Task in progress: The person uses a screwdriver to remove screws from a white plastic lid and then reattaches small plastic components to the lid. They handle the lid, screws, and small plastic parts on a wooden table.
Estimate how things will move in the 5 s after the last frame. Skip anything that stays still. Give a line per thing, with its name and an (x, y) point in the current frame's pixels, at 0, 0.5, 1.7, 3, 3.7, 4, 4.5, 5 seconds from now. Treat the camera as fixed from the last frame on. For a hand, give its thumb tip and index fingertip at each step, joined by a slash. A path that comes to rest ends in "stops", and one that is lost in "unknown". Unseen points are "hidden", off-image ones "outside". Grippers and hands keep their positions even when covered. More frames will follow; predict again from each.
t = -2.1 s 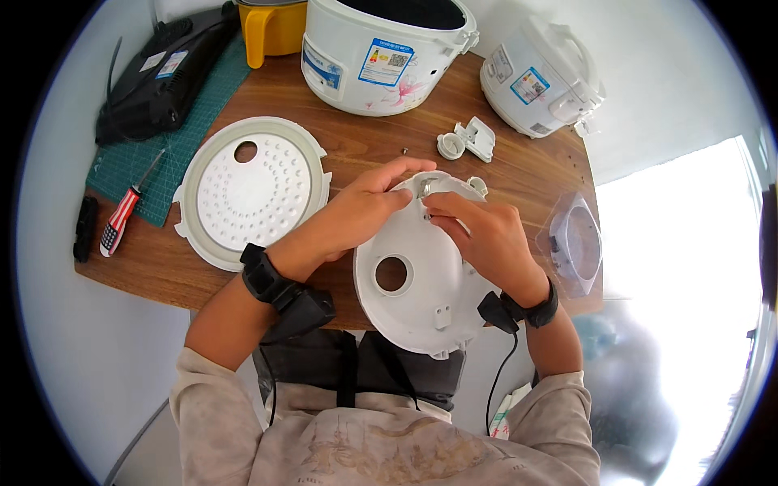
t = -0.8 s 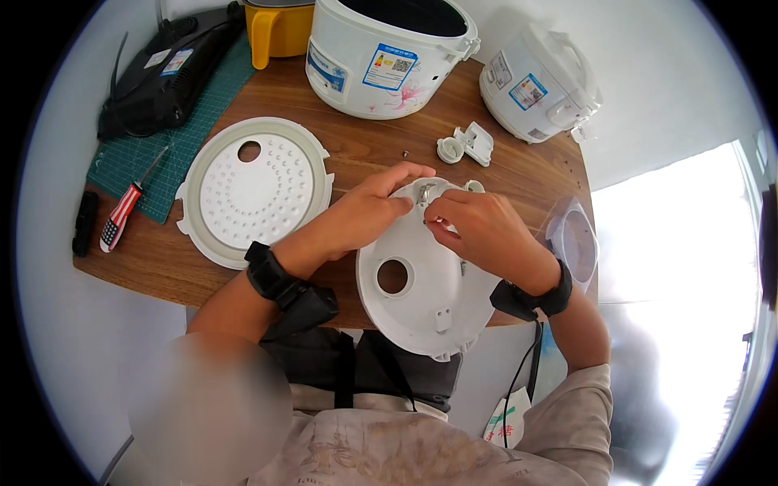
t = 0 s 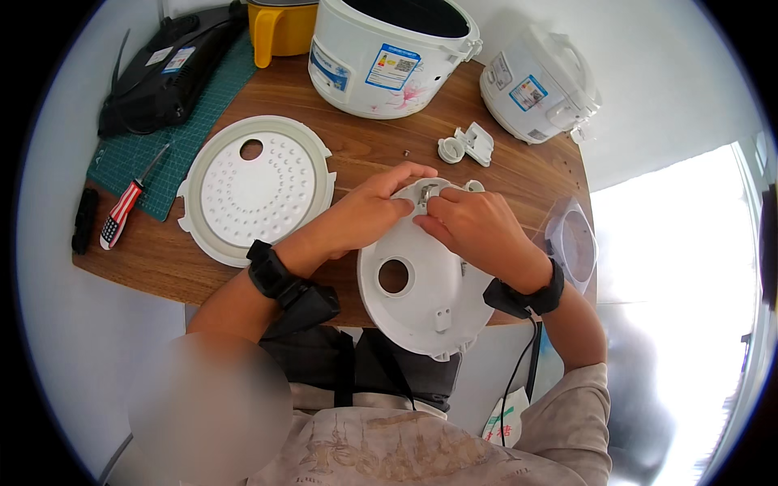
white plastic lid shell: (428, 270) (430, 270) (414, 258) (423, 268) (423, 268) (423, 271) (423, 283) (420, 269)
grey-handled screwdriver: hidden hidden (519, 264) (523, 226) (518, 219) (519, 206) (513, 227) (562, 225)
small metal screw: hidden hidden (425, 218) (425, 218) (425, 218) (425, 224) (424, 236) (420, 224)
left hand: (406, 209)/(435, 178) (407, 209)/(438, 179) (397, 187)/(412, 169) (409, 197)/(425, 180) (409, 197)/(423, 180) (410, 200)/(427, 183) (406, 214)/(430, 196) (407, 200)/(427, 180)
right hand: (426, 223)/(442, 220) (435, 228)/(441, 224) (526, 285)/(532, 269) (560, 247)/(553, 221) (546, 239)/(551, 218) (547, 221)/(548, 196) (530, 238)/(535, 211) (578, 239)/(584, 238)

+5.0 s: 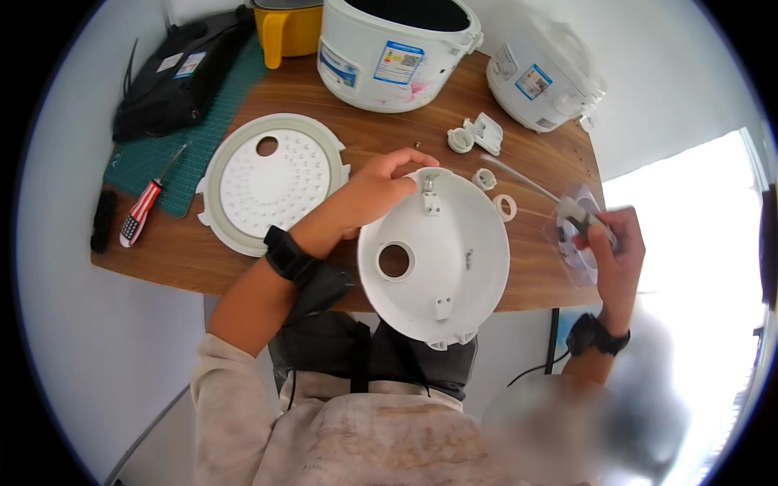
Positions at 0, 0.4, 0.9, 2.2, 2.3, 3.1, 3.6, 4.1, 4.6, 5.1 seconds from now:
white plastic lid shell: (433, 256) (434, 254) (437, 253) (447, 272) (446, 275) (438, 261) stops
grey-handled screwdriver: (571, 211) (542, 266) (535, 253) hidden hidden (539, 253) (539, 253) (539, 253) hidden hidden
stars-and-stripes screwdriver: (143, 205) (143, 205) (143, 205) (153, 228) (165, 229) (529, 168) (715, 203) (551, 241) (529, 219) (514, 192)
left hand: (419, 190)/(438, 170) (421, 182)/(435, 168) (422, 183)/(439, 169) (414, 184)/(426, 171) (415, 187)/(427, 174) (428, 193)/(445, 177) (419, 193)/(436, 175) (420, 191)/(434, 173) (420, 192)/(436, 174) (426, 206)/(433, 174)
right hand: (587, 224)/(593, 224) (541, 280)/(555, 287) (539, 261)/(551, 261) (174, 218)/(165, 209) (175, 212)/(175, 205) (499, 191)/(512, 159) (722, 211)/(708, 163) (520, 241)/(545, 224) (499, 219)/(519, 203) (482, 201)/(522, 154)

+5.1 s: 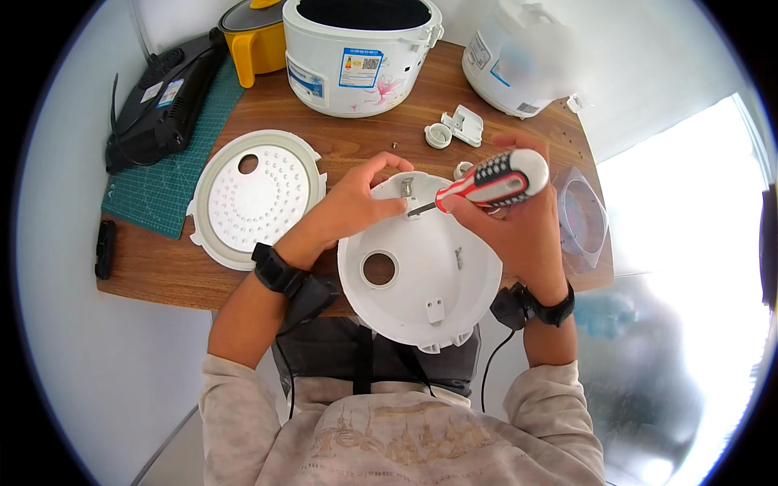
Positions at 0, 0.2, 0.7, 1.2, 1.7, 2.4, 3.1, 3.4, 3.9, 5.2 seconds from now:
stars-and-stripes screwdriver: (480, 186) (470, 166) (455, 172) (456, 168) (465, 173) (456, 178) (463, 177) (463, 188) (409, 162) (444, 178)
left hand: (404, 206)/(410, 174) (405, 210)/(408, 173) (404, 211)/(408, 175) (403, 213)/(412, 176) (400, 215)/(408, 179) (395, 216)/(401, 183) (397, 214)/(402, 178) (393, 211)/(394, 188) (379, 207)/(377, 188) (392, 208)/(392, 187)
right hand: (450, 198)/(489, 145) (438, 188)/(487, 106) (452, 191)/(471, 122) (449, 191)/(462, 125) (457, 193)/(476, 158) (458, 180)/(460, 135) (451, 170)/(470, 137) (460, 194)/(463, 158) (410, 188)/(424, 150) (425, 185)/(457, 157)

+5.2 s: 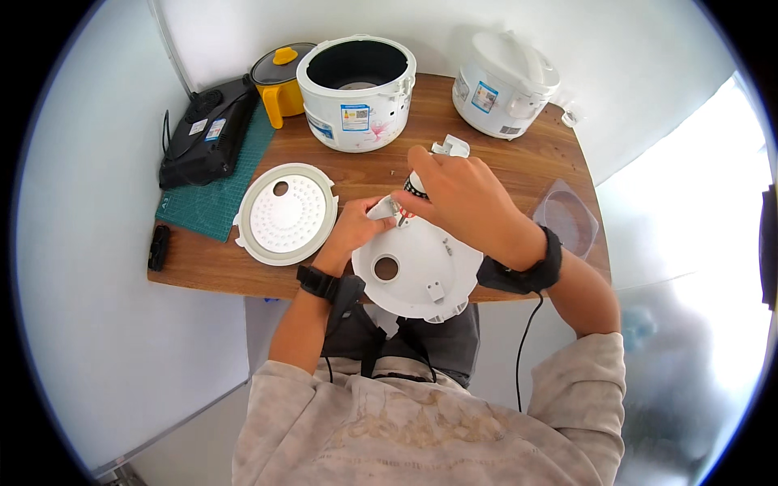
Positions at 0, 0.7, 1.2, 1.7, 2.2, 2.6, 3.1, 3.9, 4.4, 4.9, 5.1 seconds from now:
stars-and-stripes screwdriver: (413, 191) (413, 197) (478, 210) (497, 219) (501, 219) (506, 233) (512, 246) (511, 249) (498, 257) (499, 246) (496, 247)
small metal screw: (444, 243) (444, 243) (444, 243) (453, 240) (440, 233) (408, 237) (402, 240) (399, 235) (396, 240) (392, 243) (391, 244)
left hand: (395, 221)/(396, 205) (396, 220)/(395, 203) (393, 216)/(392, 199) (379, 218)/(372, 192) (373, 218)/(374, 197) (406, 245)/(410, 224) (389, 236)/(397, 230) (387, 236)/(397, 224) (387, 238)/(396, 231) stops
right hand: (399, 196)/(422, 175) (397, 205)/(425, 181) (469, 207)/(500, 193) (489, 210)/(517, 207) (502, 209)/(527, 208) (517, 219)/(537, 216) (529, 236)/(546, 229) (527, 244)/(544, 234) (505, 265)/(529, 239) (512, 267)/(534, 223) (505, 266)/(529, 225)

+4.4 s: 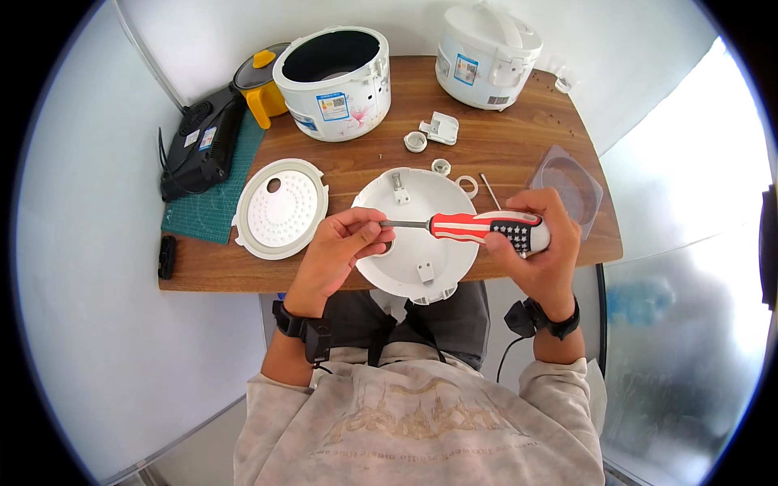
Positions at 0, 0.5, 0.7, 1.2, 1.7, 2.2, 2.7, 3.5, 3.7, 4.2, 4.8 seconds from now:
stars-and-stripes screwdriver: (478, 228) (478, 217) (475, 218) (472, 188) (442, 163) (437, 164) (430, 166) (412, 169) (413, 168) (407, 168) (417, 169)
small metal screw: (381, 224) (376, 226) (374, 228) (382, 213) (395, 199) (395, 200) (390, 202) stops
left hand: (372, 223)/(381, 215) (368, 224)/(377, 217) (368, 227)/(376, 219) (360, 202)/(374, 197) (365, 210)/(355, 198) (375, 221)/(374, 206) (377, 226)/(375, 207) (374, 232)/(373, 207) (374, 231)/(370, 205) (368, 231)/(367, 205) (364, 230)/(365, 204)
right hand: (487, 236)/(511, 206) (494, 238)/(514, 188) (488, 237)/(508, 191) (487, 197)/(501, 152) (451, 157)/(453, 128) (444, 158)/(445, 131) (437, 164)/(437, 133) (412, 153)/(421, 147) (400, 151)/(426, 135) (418, 165)/(428, 140) (414, 164)/(426, 131)

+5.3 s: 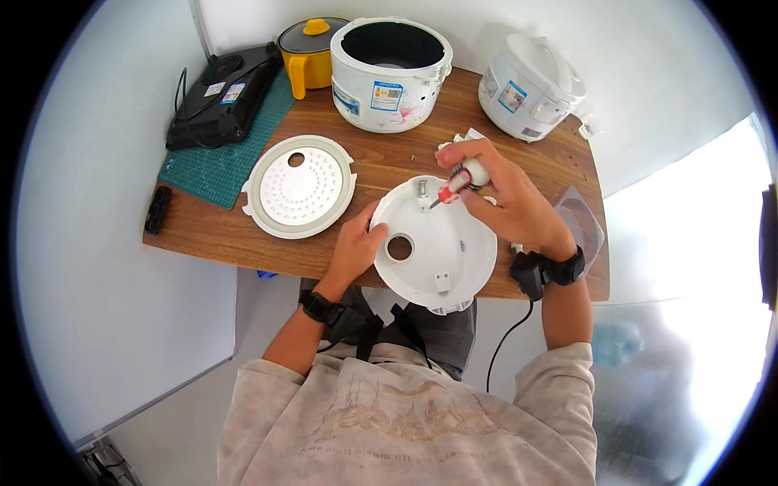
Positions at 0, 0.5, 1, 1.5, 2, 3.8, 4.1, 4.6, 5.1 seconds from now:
stars-and-stripes screwdriver: (458, 182) (461, 172) (466, 179) (462, 180) (461, 189) (468, 194) (463, 194) (501, 197) (519, 223)
right hand: (451, 191)/(454, 165) (462, 168)/(465, 142) (463, 178)/(466, 142) (456, 183)/(460, 144) (450, 198)/(458, 162) (474, 167)/(488, 172) (465, 170)/(487, 170) (499, 204)/(520, 184) (516, 223)/(537, 206)

